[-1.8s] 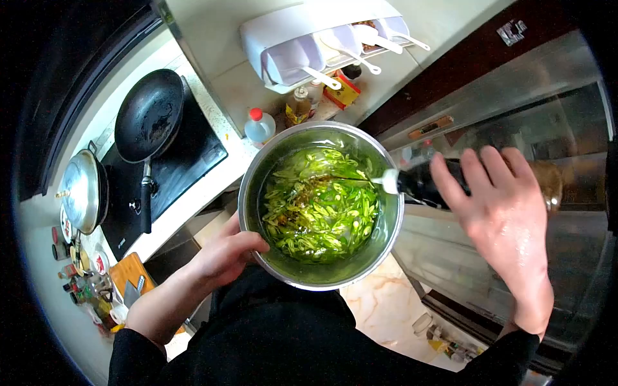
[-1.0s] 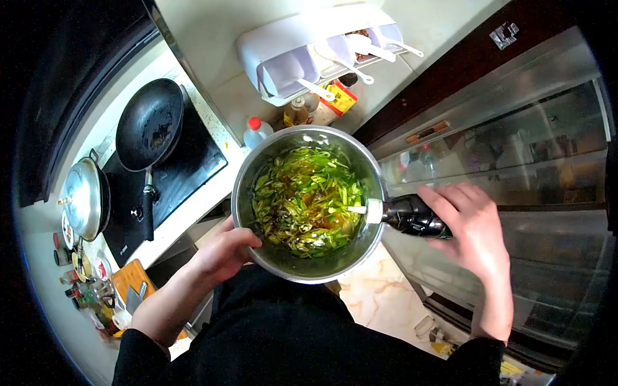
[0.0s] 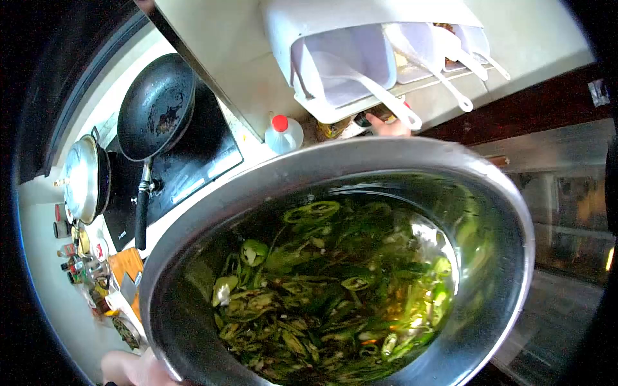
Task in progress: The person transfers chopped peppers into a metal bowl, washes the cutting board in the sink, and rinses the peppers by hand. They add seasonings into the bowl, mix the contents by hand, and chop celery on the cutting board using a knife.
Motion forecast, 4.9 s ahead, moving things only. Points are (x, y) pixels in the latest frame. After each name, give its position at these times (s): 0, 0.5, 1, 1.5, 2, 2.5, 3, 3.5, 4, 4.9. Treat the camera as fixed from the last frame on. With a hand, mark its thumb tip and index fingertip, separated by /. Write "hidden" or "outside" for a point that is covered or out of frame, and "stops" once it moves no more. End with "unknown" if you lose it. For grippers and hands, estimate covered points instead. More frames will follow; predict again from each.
metal bowl of chopped green peppers: (338, 275) (350, 278) (352, 318) (273, 384) outside outside outside outside outside outside
left hand: outside/(225, 353) outside/(251, 359) outside/(278, 351) outside outside outside outside outside outside outside
right hand: (370, 116)/(394, 98) (385, 120)/(405, 105) (513, 317)/(521, 304) outside outside outside outside outside outside unknown

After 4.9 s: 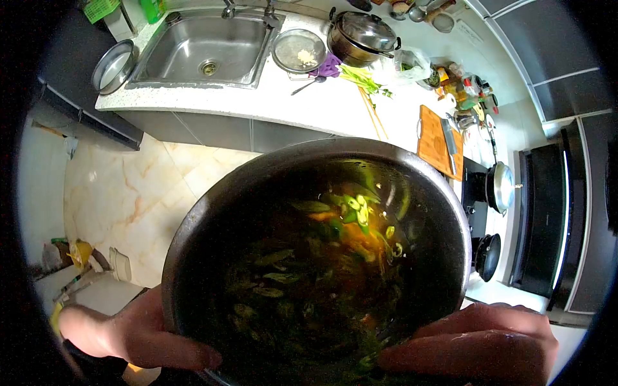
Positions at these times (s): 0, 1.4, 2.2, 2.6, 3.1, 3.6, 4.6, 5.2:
metal bowl of chopped green peppers: (317, 275) (317, 227) (319, 282) (327, 286) (327, 283) (330, 247) (297, 202) (279, 166)
left hand: (218, 367)/(245, 303) (237, 273)/(259, 227) (239, 354)/(259, 292) (244, 368)/(259, 306) (238, 361)/(253, 299) (239, 304)/(260, 259) (223, 223)/(247, 200) (241, 182)/(250, 169)
right hand: outside (334, 280)/(319, 203) outside outside outside/(407, 374) (363, 286)/(346, 263) (313, 248)/(309, 238) (297, 167)/(289, 148)

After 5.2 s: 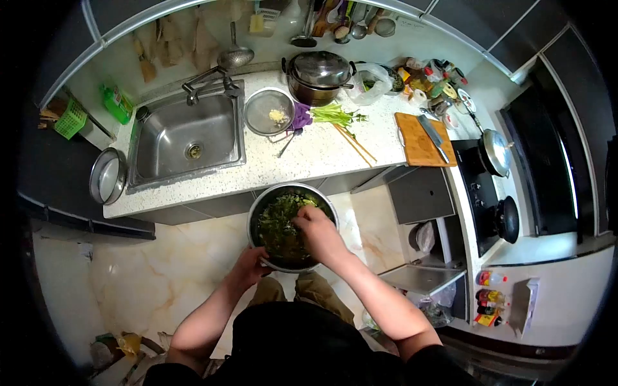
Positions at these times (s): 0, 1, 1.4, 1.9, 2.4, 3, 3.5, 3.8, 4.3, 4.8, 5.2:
metal bowl of chopped green peppers: (292, 228) (312, 149) (320, 139) stops
pair of wooden chopsticks: (355, 144) (355, 144) (355, 144) (357, 136) (374, 127) (369, 116) (380, 117) stops
bunch of celery stalks: (334, 116) (334, 116) (334, 116) (340, 116) (334, 122) (353, 109) (385, 104) (415, 127) (423, 126) stops
steel cleaver: (433, 135) (433, 135) (433, 135) (433, 135) (433, 135) (433, 135) (433, 135) (431, 131) (449, 131) (443, 135) (445, 135)
pale celery stalk: hidden hidden hidden hidden hidden hidden hidden hidden hidden (425, 116) (450, 124)
left hand: (267, 255)/(269, 240) (300, 174)/(302, 174) (305, 157)/(299, 161) (347, 123)/(344, 97) (337, 126)/(333, 107) (357, 109)/(353, 100) (396, 105)/(393, 106) (418, 129)/(414, 124) (421, 130)/(423, 120) (419, 118)/(419, 117) (446, 125)/(447, 122)
right hand: (308, 233)/(296, 220) (359, 140)/(356, 135) (377, 140)/(378, 137) (374, 149)/(374, 143) (393, 135)/(392, 133) (387, 127)/(387, 125) (434, 134)/(436, 130) (442, 153)/(444, 140) (454, 148)/(452, 144) (451, 149)/(450, 152) (455, 150)/(454, 148)

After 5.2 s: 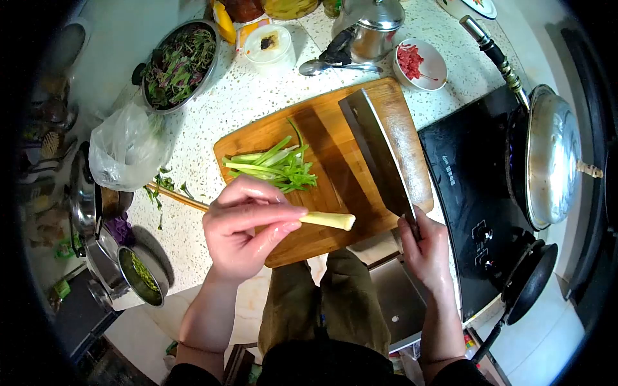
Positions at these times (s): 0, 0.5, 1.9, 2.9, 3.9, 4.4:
steel cleaver: (378, 156) (394, 162) (405, 159) (400, 168) (387, 172) (424, 157)
pale celery stalk: (319, 219) (358, 183) hidden (347, 187) stops
pale celery stalk: hidden hidden hidden (261, 174) (375, 157) (365, 161)
left hand: (300, 223)/(301, 209) (347, 195)/(350, 189) (381, 184)/(381, 173) (269, 184)/(268, 167) (369, 165)/(377, 156) (393, 168)/(394, 151)
right hand: (403, 226)/(404, 210) (415, 227)/(418, 214) (418, 238)/(424, 210) (416, 236)/(418, 216) (403, 236)/(410, 211) (429, 235)/(435, 209)

